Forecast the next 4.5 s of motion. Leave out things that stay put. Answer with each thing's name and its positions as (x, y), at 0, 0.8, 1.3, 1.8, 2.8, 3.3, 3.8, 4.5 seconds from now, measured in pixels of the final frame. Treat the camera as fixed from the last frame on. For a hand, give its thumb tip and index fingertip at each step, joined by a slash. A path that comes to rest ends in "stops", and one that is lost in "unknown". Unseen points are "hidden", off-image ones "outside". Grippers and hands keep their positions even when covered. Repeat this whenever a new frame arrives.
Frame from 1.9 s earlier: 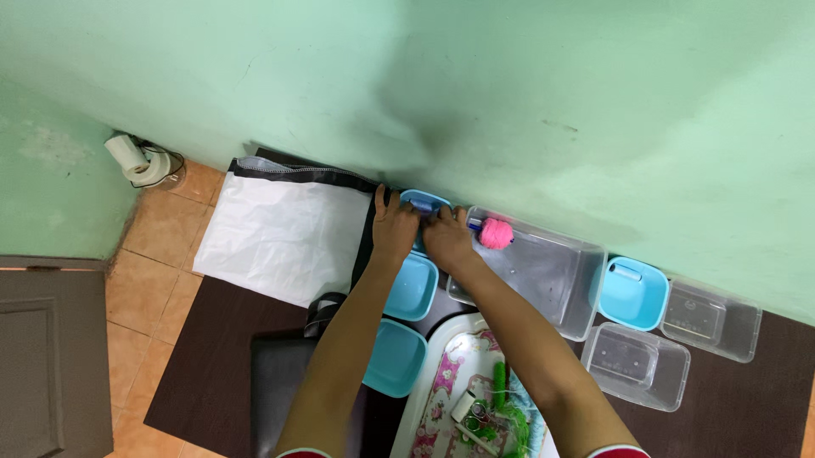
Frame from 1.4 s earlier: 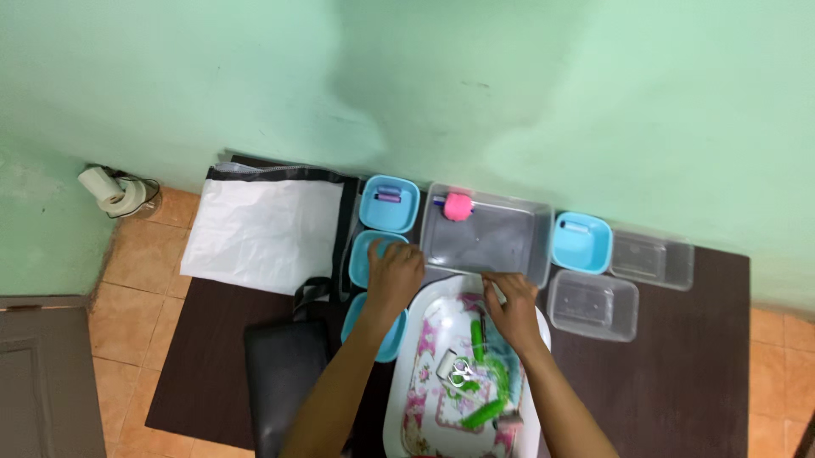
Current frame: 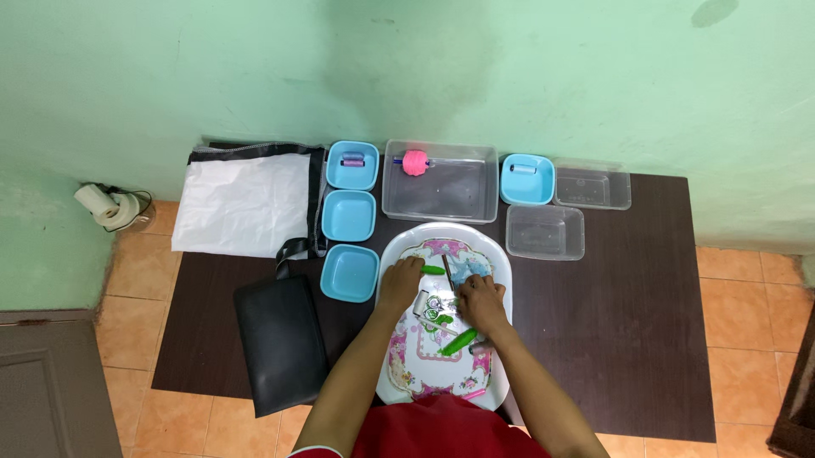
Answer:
green yarn skein: (432, 270) (440, 261) (441, 246) (448, 244) (440, 244) stops
white thread spool: (422, 302) (422, 302) (422, 302) (422, 302) (425, 290) (438, 253) (491, 217) (505, 197)
left hand: (421, 274)/(422, 265) (425, 261)/(424, 251) (425, 261)/(419, 241) (426, 260)/(428, 248) (430, 296)/(425, 285) (431, 257)/(429, 244) (484, 223)/(486, 207) (510, 176)/(507, 180)
right hand: (462, 299)/(458, 293) (451, 271)/(453, 258) (457, 253)/(458, 245) (467, 249)/(463, 241) (453, 269)/(450, 262) (449, 261)/(448, 249) (503, 228)/(506, 214) (526, 179)/(524, 176)

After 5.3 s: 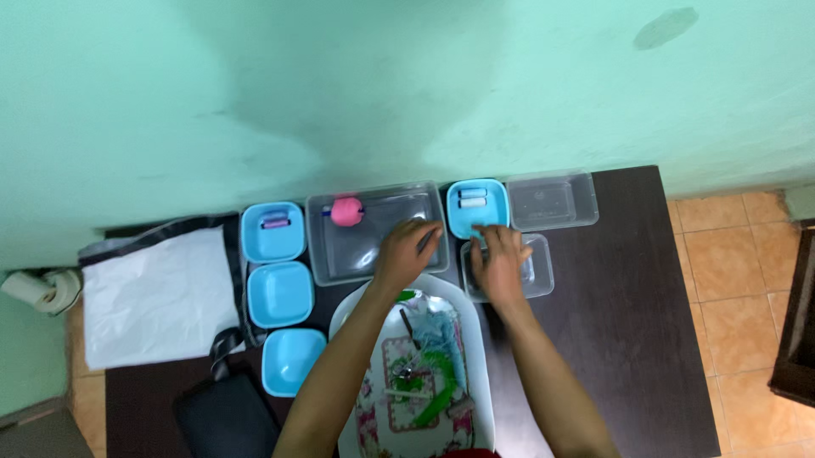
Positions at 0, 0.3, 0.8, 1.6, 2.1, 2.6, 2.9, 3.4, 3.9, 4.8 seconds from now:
small metal scissors: (410, 370) (410, 370) (409, 371) (402, 365) (376, 351) (400, 354) (404, 350) (412, 339) (463, 312) hidden
left hand: (437, 235)/(437, 226) (386, 341)/(385, 331) (400, 386)/(399, 366) (386, 379)/(388, 363) (370, 360)/(365, 341) (391, 358)/(384, 342) (397, 373)/(390, 344) (402, 349)/(402, 332) (458, 321)/(457, 296) (479, 262)/(476, 263)
right hand: (474, 242)/(475, 227) (446, 325)/(443, 317) (426, 384)/(417, 371) (427, 382)/(423, 372) (419, 379)/(419, 369) (398, 379)/(398, 358) (415, 357)/(413, 358) (429, 346)/(424, 336) (494, 311)/(490, 310) (496, 282)/(491, 266)

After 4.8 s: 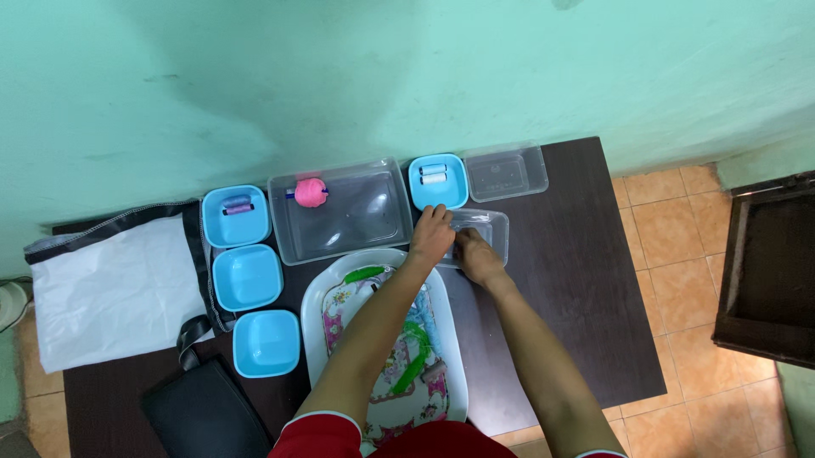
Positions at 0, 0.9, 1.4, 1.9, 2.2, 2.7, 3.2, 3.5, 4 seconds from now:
green yarn skein: (363, 274) (363, 274) (363, 274) (363, 274) (363, 274) (363, 274) (363, 274) (363, 274) (369, 298)
thin white stick: (384, 364) (384, 364) (384, 364) (384, 364) (384, 364) (375, 355) (374, 314) (373, 294) hidden
left hand: (443, 233)/(440, 234) (441, 235)/(440, 234) (405, 278)/(407, 267) (359, 325)/(363, 318) (349, 339)/(355, 331) (364, 358)/(363, 347) (366, 339)/(358, 320) (366, 317)/(366, 301) (359, 283)/(363, 272)
right hand: (461, 250)/(454, 237) (450, 246)/(453, 231) (447, 278)/(447, 269) (400, 334)/(392, 323) (391, 351)/(386, 343) (388, 368)/(391, 358) (394, 312)/(390, 304) (386, 297)/(381, 293) (388, 311)/(391, 305)

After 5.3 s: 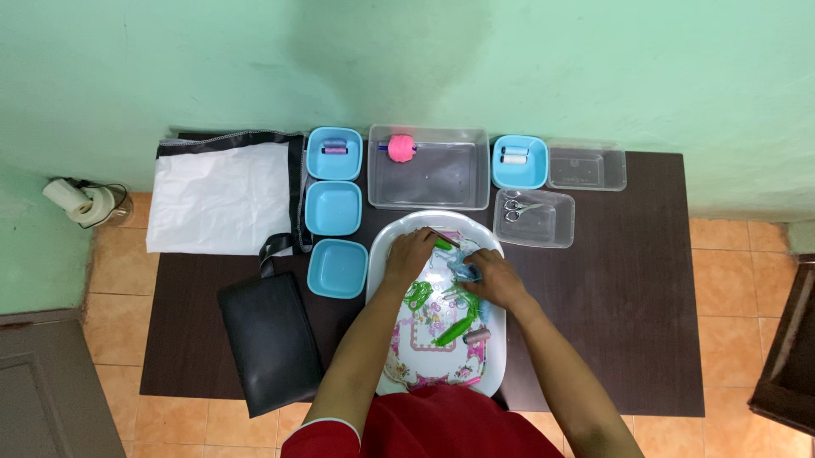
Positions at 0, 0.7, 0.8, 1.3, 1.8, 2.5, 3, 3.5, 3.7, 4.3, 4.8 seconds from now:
green yarn skein: (441, 244) (423, 252) (423, 252) (423, 252) (423, 252) (423, 252) hidden hidden hidden hidden hidden
light blue yarn bundle: (463, 268) (461, 264) (463, 265) (452, 258) (417, 226) (433, 238) (434, 236) (447, 240) (443, 237) (443, 230) (429, 239)
loose green yarn: (469, 298) (469, 298) (469, 298) (469, 298) (459, 279) (451, 241) (445, 230) stops
left hand: (430, 247)/(433, 241) (446, 275)/(449, 265) (446, 272)/(447, 268) (458, 274)/(458, 255) (423, 233)/(422, 226) (421, 255)/(418, 233) (421, 251)/(423, 240) (428, 260)/(436, 240) (428, 258)/(442, 249) (426, 244)/(431, 235) (399, 240)/(401, 229)
right hand: (468, 282)/(466, 261) (469, 277)/(471, 255) (474, 276)/(473, 260) (465, 257)/(460, 249) (468, 282)/(473, 263) (454, 245)/(460, 231) (470, 247)/(469, 239) (475, 259)/(485, 256) (472, 257)/(482, 252) (459, 272)/(453, 256) (455, 261)/(448, 228)

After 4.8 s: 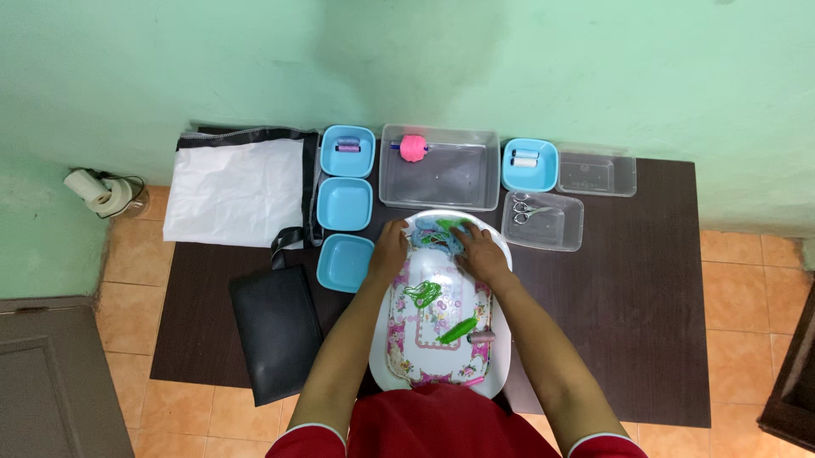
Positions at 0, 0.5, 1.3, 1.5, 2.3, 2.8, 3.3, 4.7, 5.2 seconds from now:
tangled green yarn: (424, 294) (424, 294) (430, 278) (432, 282) (437, 233) stops
green yarn skein: (457, 331) (457, 331) (457, 331) (457, 331) (457, 331) (451, 325) (442, 250) hidden (435, 239)
dusty pink thread spool: (480, 337) (480, 337) (480, 337) (480, 337) (480, 337) (480, 337) (480, 337) (443, 240) (427, 207)
left hand: (404, 238)/(406, 227) (404, 268)/(409, 264) (426, 291)/(425, 279) (422, 297)/(424, 285) (429, 283)/(429, 272) (429, 296)/(430, 296) (435, 257)/(435, 245) (435, 241)/(434, 230) (421, 209)/(418, 198)
right hand: (458, 260)/(452, 227) (454, 271)/(448, 259) (438, 284)/(436, 275) (442, 285)/(440, 276) (471, 246)/(469, 238) (469, 330)/(461, 319) (458, 263)/(460, 248) (450, 248)/(450, 233) (441, 219)/(439, 205)

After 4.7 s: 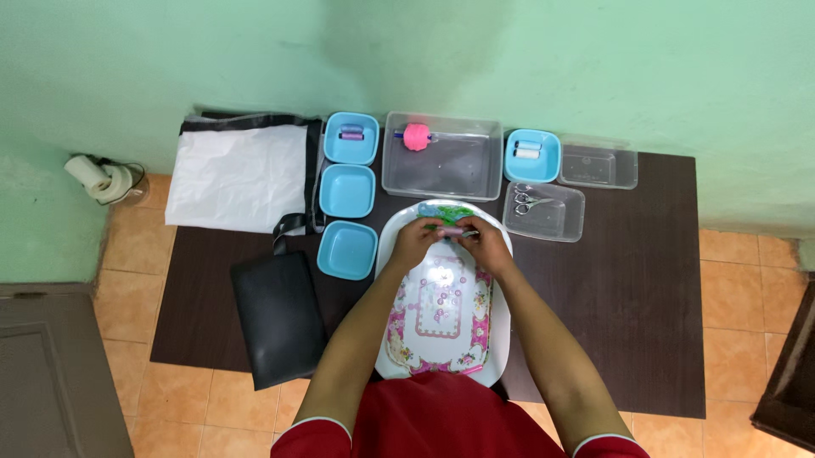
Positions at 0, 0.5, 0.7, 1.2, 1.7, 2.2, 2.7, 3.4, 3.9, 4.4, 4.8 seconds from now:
dusty pink thread spool: (451, 230) (437, 196) (416, 178) (363, 144) (362, 135) (361, 127) (357, 149) stops
left hand: (442, 231)/(442, 221) (430, 199)/(427, 188) (410, 185)/(407, 174) (356, 152)/(357, 141) (351, 138)/(350, 140) (351, 128)/(350, 129) (407, 222)/(406, 217) (432, 293)/(433, 288) (429, 292)/(431, 290) (435, 280)/(437, 277) (449, 250)/(448, 243)
right hand: (458, 239)/(459, 223) (450, 209)/(449, 195) (432, 190)/(430, 178) (376, 154)/(372, 143) (367, 137)/(367, 133) (365, 129)/(368, 126) (449, 215)/(450, 209) (444, 294)/(442, 284) (443, 293)/(446, 288) (449, 288)/(452, 276) (465, 257)/(468, 246)

